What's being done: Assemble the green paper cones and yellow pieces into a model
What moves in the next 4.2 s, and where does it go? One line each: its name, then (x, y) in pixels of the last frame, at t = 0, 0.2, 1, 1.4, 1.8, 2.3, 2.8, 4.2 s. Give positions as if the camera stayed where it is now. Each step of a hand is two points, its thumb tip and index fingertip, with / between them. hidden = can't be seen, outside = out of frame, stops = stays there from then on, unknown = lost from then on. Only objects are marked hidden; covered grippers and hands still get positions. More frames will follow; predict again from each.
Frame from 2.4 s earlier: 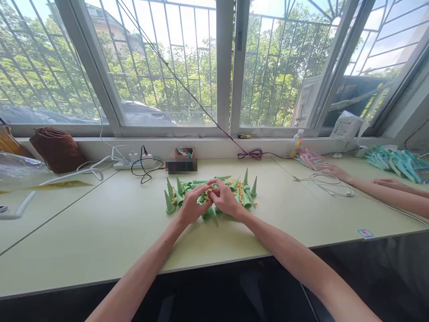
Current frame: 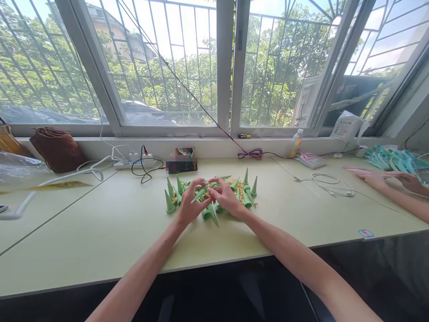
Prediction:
green paper cone: (200, 192) (200, 192) (199, 189) (198, 188) (205, 188) (204, 186) (207, 187) (209, 186)
left hand: (211, 194)/(206, 181) (210, 193)/(208, 185) (214, 195)/(197, 174) (214, 195)/(192, 174) (211, 190)/(183, 171) (211, 191)/(202, 174) (208, 194)/(211, 180) (210, 193)/(211, 185)

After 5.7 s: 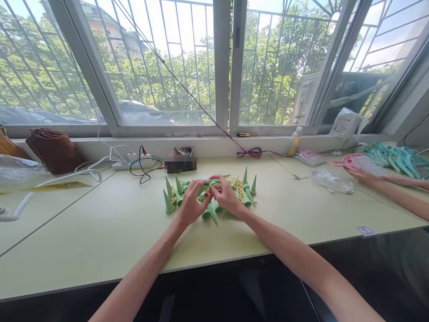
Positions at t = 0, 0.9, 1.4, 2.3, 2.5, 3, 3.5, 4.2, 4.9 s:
right hand: (209, 188)/(208, 181) (210, 189)/(206, 183) (210, 188)/(207, 183) (208, 186)/(210, 183) (207, 186)/(209, 186) (206, 185)/(206, 193) (207, 186)/(212, 198) stops

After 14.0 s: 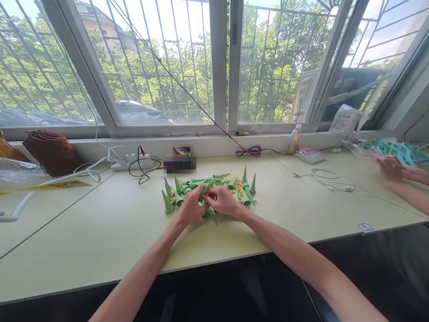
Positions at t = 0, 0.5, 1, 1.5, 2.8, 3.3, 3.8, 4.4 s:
green paper cone: (207, 187) (207, 187) (207, 187) (207, 186) (205, 180) (204, 177) (207, 176) (208, 177)
left hand: (205, 200)/(210, 191) (205, 200)/(210, 193) (204, 200)/(210, 191) (204, 201)/(209, 194) (207, 189)/(207, 179) (207, 188)/(211, 183) (205, 189)/(206, 184) (206, 188)/(206, 185)
right hand: (204, 197)/(209, 203) (204, 198)/(209, 203) (204, 197)/(209, 204) (204, 197)/(209, 203) (208, 183)/(207, 191) (201, 190)/(203, 191) (201, 191)/(206, 190) (202, 189)/(207, 189)

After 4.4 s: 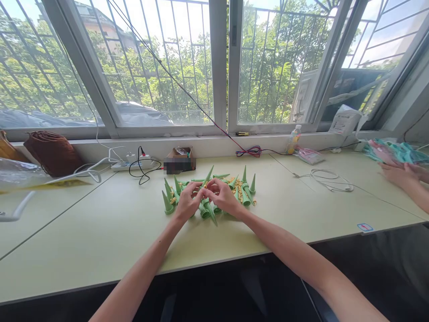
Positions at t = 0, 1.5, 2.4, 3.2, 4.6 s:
green paper cone: (208, 177) (205, 191) hidden hidden hidden
left hand: (206, 188)/(206, 185) (208, 193)/(205, 194) (201, 192)/(201, 195) (202, 199)/(202, 198) (203, 200)/(202, 198)
right hand: (202, 190)/(207, 190) (214, 182)/(214, 186) (212, 184)/(212, 188) (210, 186)/(210, 190) (207, 191)/(207, 196)

